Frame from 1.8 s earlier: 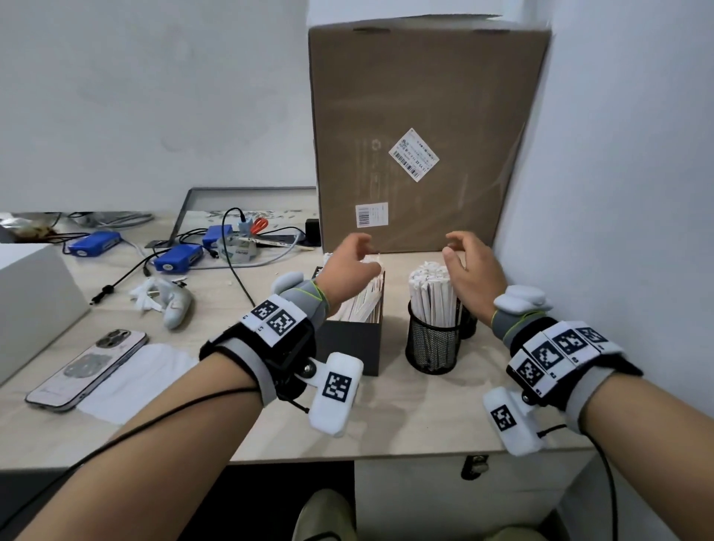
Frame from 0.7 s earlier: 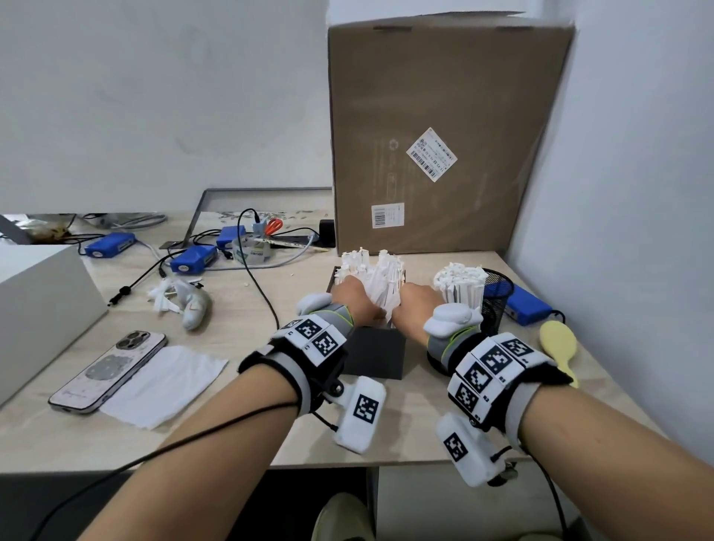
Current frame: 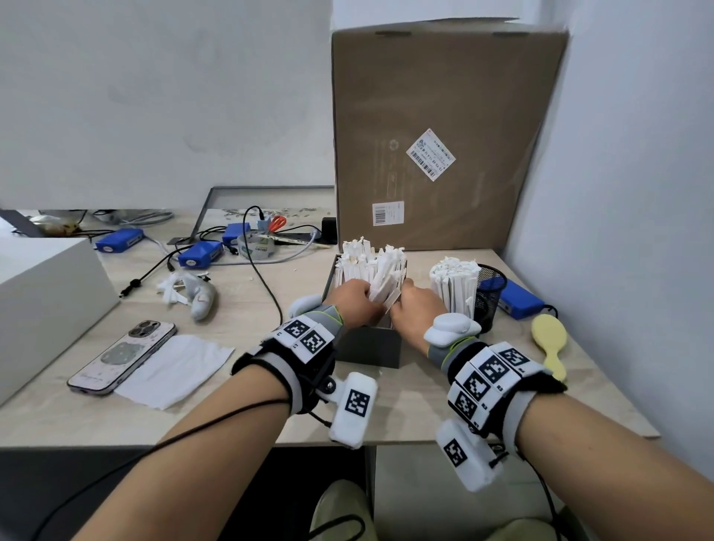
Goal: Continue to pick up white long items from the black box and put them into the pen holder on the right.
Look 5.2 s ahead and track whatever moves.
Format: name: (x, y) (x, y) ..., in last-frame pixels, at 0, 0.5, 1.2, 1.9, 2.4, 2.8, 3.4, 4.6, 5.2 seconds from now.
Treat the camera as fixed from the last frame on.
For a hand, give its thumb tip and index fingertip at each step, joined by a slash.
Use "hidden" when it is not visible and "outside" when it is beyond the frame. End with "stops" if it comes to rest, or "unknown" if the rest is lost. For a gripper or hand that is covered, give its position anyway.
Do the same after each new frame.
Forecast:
bunch of white paper-wrapped straws: hidden hidden (389, 278) (368, 266) (333, 240) (345, 219) (360, 232) (403, 269) (439, 242)
left hand: (382, 308)/(369, 310) (377, 301)/(371, 292) (390, 308)/(395, 301) (378, 280)/(387, 288) (351, 223)/(354, 230) (354, 191)/(362, 191) (381, 210)/(378, 217) (438, 250)/(439, 256) (462, 233)/(468, 216)
right hand: (399, 300)/(406, 287) (400, 299)/(407, 289) (398, 297)/(405, 291) (395, 297)/(405, 294) (400, 282)/(409, 302) (405, 247)/(395, 269) (410, 240)/(361, 263) (383, 194)/(372, 209) (407, 207)/(417, 191)

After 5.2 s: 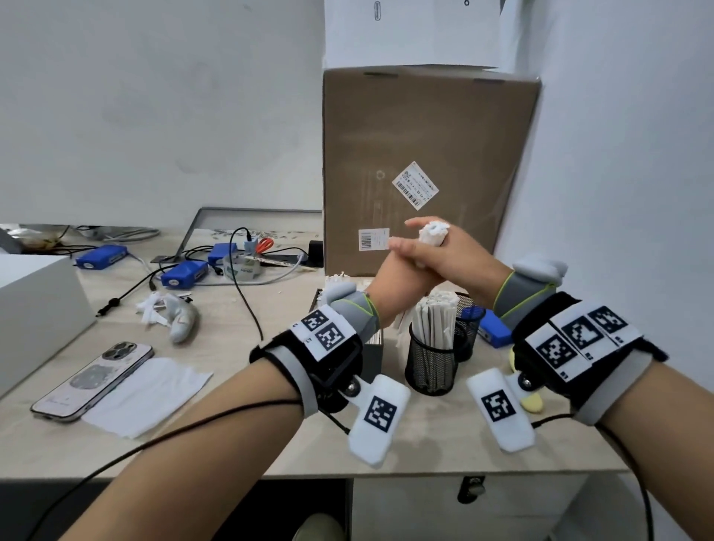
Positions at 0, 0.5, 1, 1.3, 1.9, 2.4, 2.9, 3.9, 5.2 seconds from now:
bunch of white paper-wrapped straws: (418, 273) (465, 257) (533, 279) (501, 295) (467, 304) (459, 297) (460, 294) (438, 311) (438, 320)
left hand: (440, 266)/(447, 250) (491, 275)/(488, 259) (458, 350)/(436, 277) (457, 324)/(432, 284) (443, 314)/(421, 283) (434, 328)/(420, 289) (444, 337)/(418, 292) (429, 323)/(420, 303) (427, 317)/(421, 286)
right hand: (388, 240)/(398, 224) (460, 206)/(443, 203) (529, 224)/(515, 217) (497, 252)/(485, 243) (466, 264)/(455, 259) (467, 260)/(457, 253) (459, 247)/(463, 253) (421, 295)/(435, 284) (424, 295)/(428, 258)

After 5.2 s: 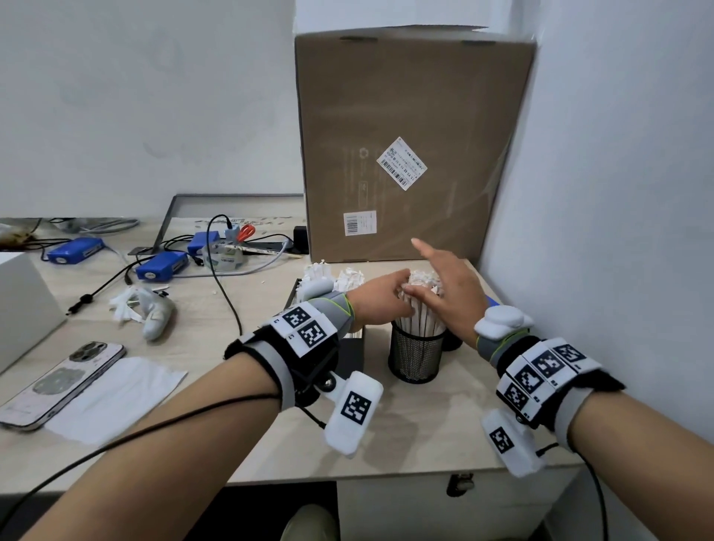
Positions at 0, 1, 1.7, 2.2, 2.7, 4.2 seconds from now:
black mesh pen holder: (416, 352) (415, 351) (381, 335) (359, 340) stops
left hand: (410, 307)/(406, 272) (339, 284)/(354, 277) (298, 295)/(296, 278) (276, 315)/(286, 302) (315, 319)/(302, 299) (335, 317)/(336, 297)
right hand: (406, 283)/(412, 242) (439, 324)/(451, 337) (395, 307)/(400, 324) (360, 311)/(363, 319) (356, 312)/(362, 304) (355, 313)/(365, 288)

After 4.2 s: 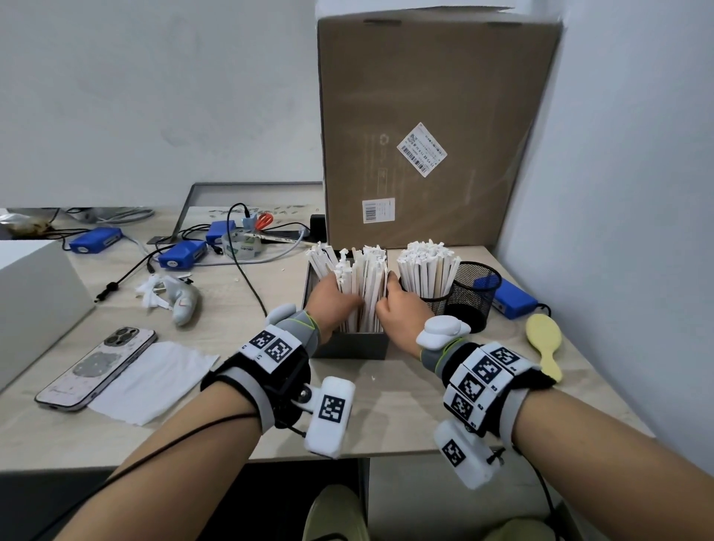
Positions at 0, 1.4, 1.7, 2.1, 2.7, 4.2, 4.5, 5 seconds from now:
bunch of white paper-wrapped straws: (355, 288) (351, 231) (355, 231) (356, 228) (385, 254) (454, 246) (446, 259) (433, 268)
left hand: (364, 301)/(364, 282) (354, 174)/(364, 206) (379, 199)/(373, 216) (384, 199)/(377, 222) (426, 228)/(423, 236) (413, 270)/(403, 250) (413, 274)/(403, 249) (427, 283)/(421, 267)
right hand: (384, 297)/(391, 273) (399, 232)/(365, 253) (400, 241)/(359, 257) (402, 223)/(384, 243) (388, 176)/(384, 163) (459, 203)/(447, 212) (437, 210)/(429, 233) (417, 241)/(420, 242)

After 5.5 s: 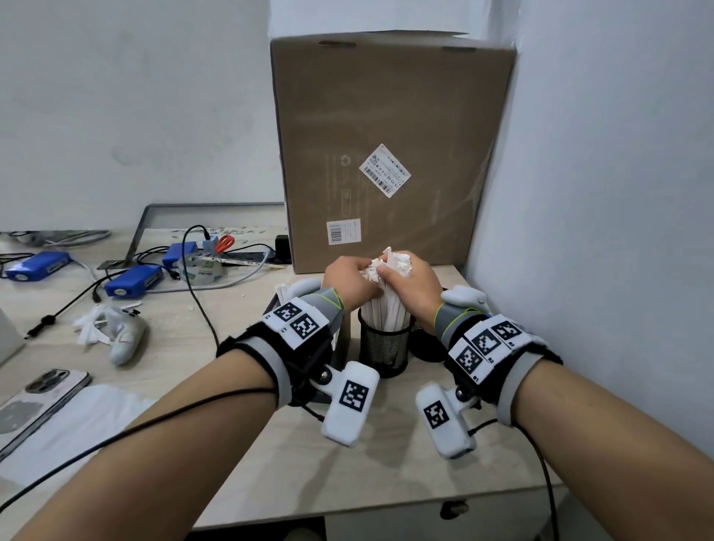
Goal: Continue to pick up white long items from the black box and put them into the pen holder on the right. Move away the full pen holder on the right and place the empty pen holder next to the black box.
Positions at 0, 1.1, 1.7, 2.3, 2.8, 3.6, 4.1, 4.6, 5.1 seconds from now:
black mesh pen holder: (385, 345) (385, 350) (400, 341) (402, 300) stops
black mesh pen holder: (426, 342) (430, 335) (464, 333) (434, 376) (390, 378) (353, 389) stops
left hand: (384, 293)/(384, 269) (380, 321)/(389, 321) (406, 331)/(403, 328) (344, 294)/(365, 289) (280, 320)/(297, 312) (311, 330)/(308, 318) (334, 339)/(325, 337) (335, 342)/(325, 335) (333, 341)/(332, 334)
right hand: (379, 267)/(383, 257) (445, 303)/(441, 292) (462, 310)/(457, 308) (424, 339)/(418, 339) (407, 345)/(403, 348) (338, 328)/(339, 339) (336, 334)/(333, 345) (335, 334)/(332, 340) (335, 333)/(332, 335)

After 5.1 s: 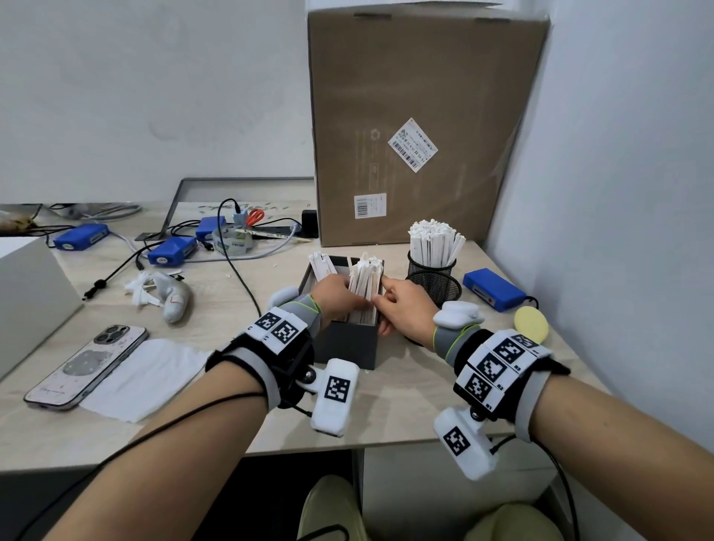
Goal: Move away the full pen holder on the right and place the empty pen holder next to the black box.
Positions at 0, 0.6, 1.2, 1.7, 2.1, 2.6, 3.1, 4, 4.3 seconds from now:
bunch of white paper-wrapped straws: (364, 286) (365, 285) (358, 282) (333, 263) (340, 216) (364, 223) (375, 222) (434, 248) (448, 250)
left hand: (370, 302)/(368, 296) (372, 307)/(375, 300) (370, 293)/(363, 287) (337, 247)/(342, 248) (346, 187)/(345, 188) (387, 205)/(388, 201) (406, 205)/(399, 216) (457, 232)/(472, 225) (469, 251)/(483, 225)
right hand: (373, 294)/(370, 296) (374, 292)/(372, 298) (373, 292)/(379, 303) (378, 277)/(376, 294) (416, 231)/(394, 249) (423, 233)/(371, 237) (421, 218)/(384, 248) (413, 214)/(406, 218) (437, 214)/(418, 223)

